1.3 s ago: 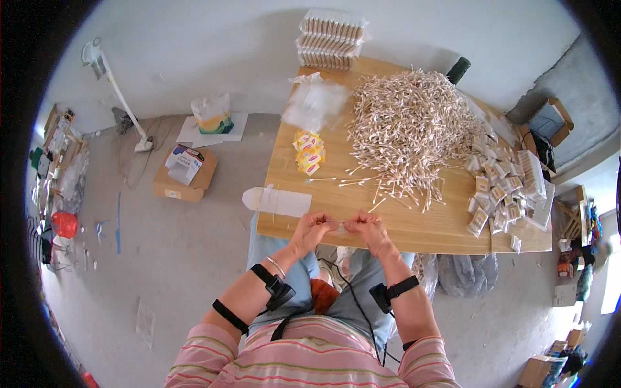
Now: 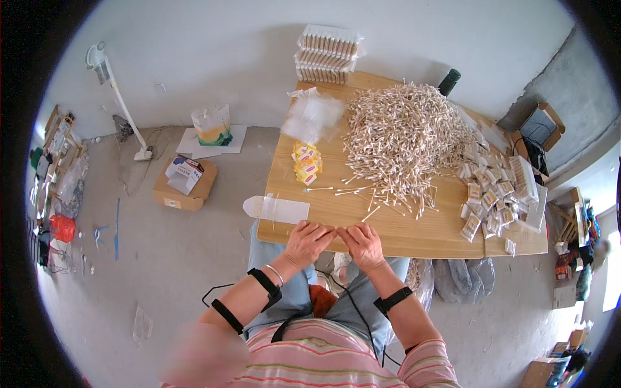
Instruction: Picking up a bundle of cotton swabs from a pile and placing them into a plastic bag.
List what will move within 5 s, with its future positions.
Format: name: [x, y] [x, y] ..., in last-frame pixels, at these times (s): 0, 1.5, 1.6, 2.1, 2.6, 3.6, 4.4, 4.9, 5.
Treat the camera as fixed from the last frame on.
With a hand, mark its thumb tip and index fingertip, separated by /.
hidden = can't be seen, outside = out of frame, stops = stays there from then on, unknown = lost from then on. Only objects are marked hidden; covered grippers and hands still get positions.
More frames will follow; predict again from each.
filled packet of cotton swabs: [336, 236] [335, 234] [334, 233] [334, 233] [340, 239] [341, 264] [350, 268] [358, 254] [415, 222]
left hand: [327, 242]/[334, 233] [329, 231]/[329, 231] [327, 229]/[328, 228] [320, 240]/[332, 230] [308, 233]/[316, 216] [353, 283]/[359, 267] [352, 286]/[361, 263] [310, 247]/[308, 235] [307, 249]/[306, 239]
right hand: [349, 242]/[341, 229] [340, 232]/[339, 228] [340, 231]/[340, 226] [346, 240]/[340, 231] [351, 227]/[351, 223] [340, 249]/[327, 250] [344, 247]/[331, 253] [376, 250]/[373, 250] [426, 231]/[424, 232]

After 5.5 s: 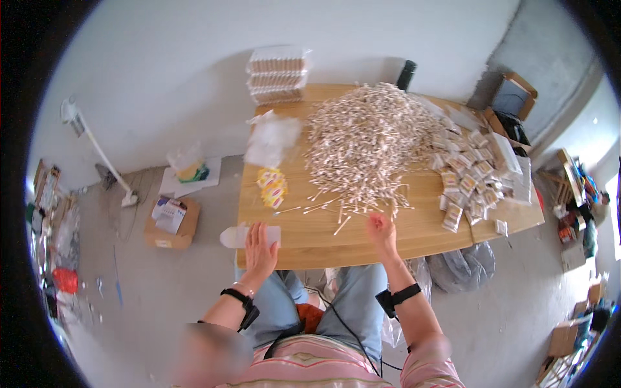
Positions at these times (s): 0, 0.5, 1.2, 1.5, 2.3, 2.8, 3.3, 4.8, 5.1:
empty clear plastic bag: hidden hidden hidden hidden [225, 216] [226, 234] [215, 236] [207, 238] [212, 239]
left hand: [275, 244]/[265, 225] [277, 245]/[268, 228] [281, 249]/[275, 233] [282, 249]/[276, 234] [243, 228]/[246, 230] [225, 241]/[224, 243] [225, 248]/[222, 246] [217, 244]/[222, 244] [222, 245]/[226, 245]
right hand: [367, 219]/[370, 215] [318, 206]/[322, 189] [296, 159]/[301, 141] [299, 166]/[302, 159] [255, 228]/[254, 229] [240, 225]/[243, 229] [236, 245]/[243, 247] [225, 234]/[226, 232] [232, 233]/[231, 232]

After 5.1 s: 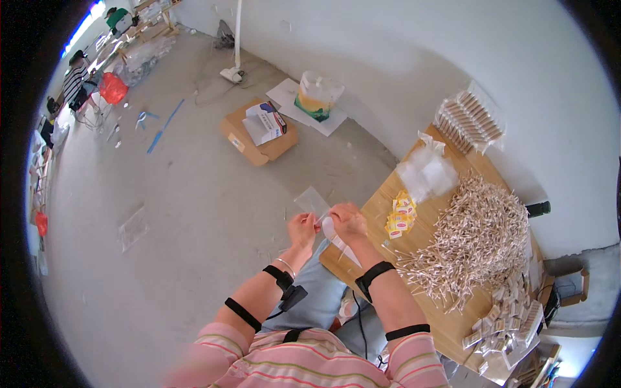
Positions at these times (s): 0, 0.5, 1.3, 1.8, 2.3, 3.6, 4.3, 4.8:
empty clear plastic bag: [312, 205] [318, 213] [320, 221] [325, 221] stops
left hand: [313, 213]/[315, 215] [325, 227]/[322, 224] [319, 232]/[302, 216] [383, 268]/[392, 256] [381, 272]/[382, 268] [383, 271]/[391, 256] [380, 279]/[392, 255] [382, 280]/[397, 256]
right hand: [333, 214]/[333, 213] [340, 215]/[341, 214] [372, 268]/[382, 257] [417, 272]/[428, 261] [406, 269]/[414, 260] [408, 270]/[414, 267] [402, 279]/[412, 270] [403, 281]/[415, 273]

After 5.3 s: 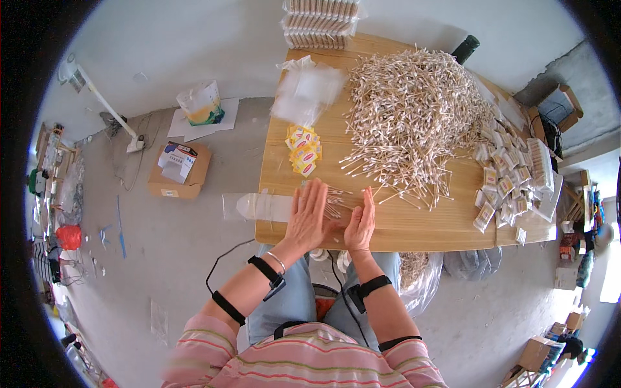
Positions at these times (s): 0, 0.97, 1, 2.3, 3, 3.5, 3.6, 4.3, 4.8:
bundle of cotton swabs: [333, 204] [321, 198] [323, 198] [325, 203] stops
left hand: [334, 221]/[324, 185] [304, 198]/[299, 179] [305, 198]/[301, 178] [312, 188]/[309, 169] [307, 209]/[300, 188] unknown
right hand: [356, 208]/[366, 190] [322, 215]/[335, 187] [320, 212]/[333, 185] [337, 193]/[343, 172] [342, 202]/[341, 197] [340, 202]/[340, 200] [340, 201]/[341, 199] [341, 196]/[343, 195] [343, 195]/[345, 193]

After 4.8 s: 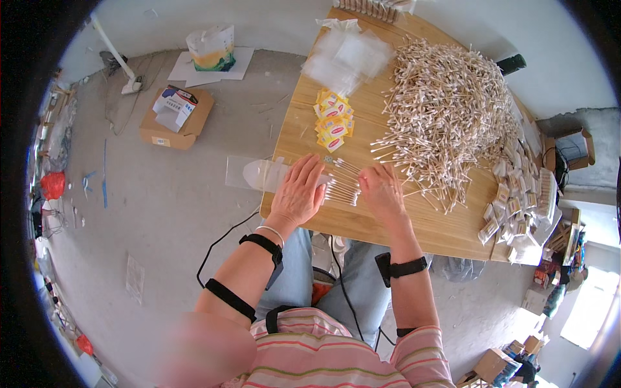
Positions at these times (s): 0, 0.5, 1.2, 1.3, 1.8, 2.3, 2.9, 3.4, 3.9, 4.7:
right hand: [362, 179]/[365, 177] [370, 184]/[372, 183] [390, 206]/[390, 196] [368, 183]/[368, 171] [385, 195]/[386, 180] [381, 172]/[382, 167] [370, 185]/[374, 171] [348, 181]/[351, 166] [356, 182]/[354, 164] [316, 211]/[344, 179]

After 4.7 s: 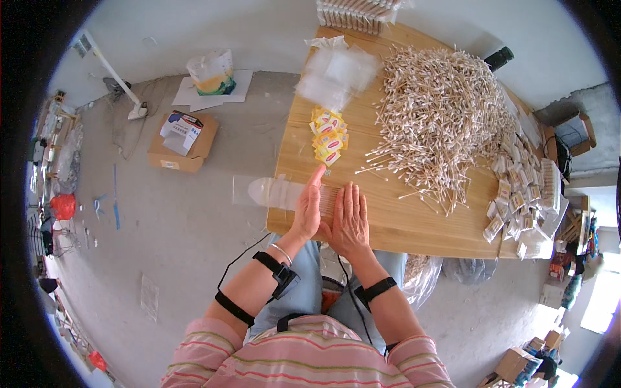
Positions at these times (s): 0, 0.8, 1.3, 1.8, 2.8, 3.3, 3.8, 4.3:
bundle of cotton swabs: [331, 201] [330, 198] [330, 197] [330, 198] [331, 199] [331, 199] [328, 199] [316, 200]
left hand: [313, 186]/[320, 166] [325, 232]/[323, 208] [329, 231]/[323, 203] [332, 226]/[322, 197] [334, 217]/[323, 189] [329, 213]/[321, 185] [321, 210]/[321, 185] [304, 194]/[301, 174]
right hand: [319, 222]/[343, 190] [321, 224]/[343, 186] [324, 224]/[343, 186] [321, 221]/[342, 186] [323, 217]/[341, 186] [317, 220]/[341, 186] [314, 222]/[338, 189] [308, 220]/[328, 194]

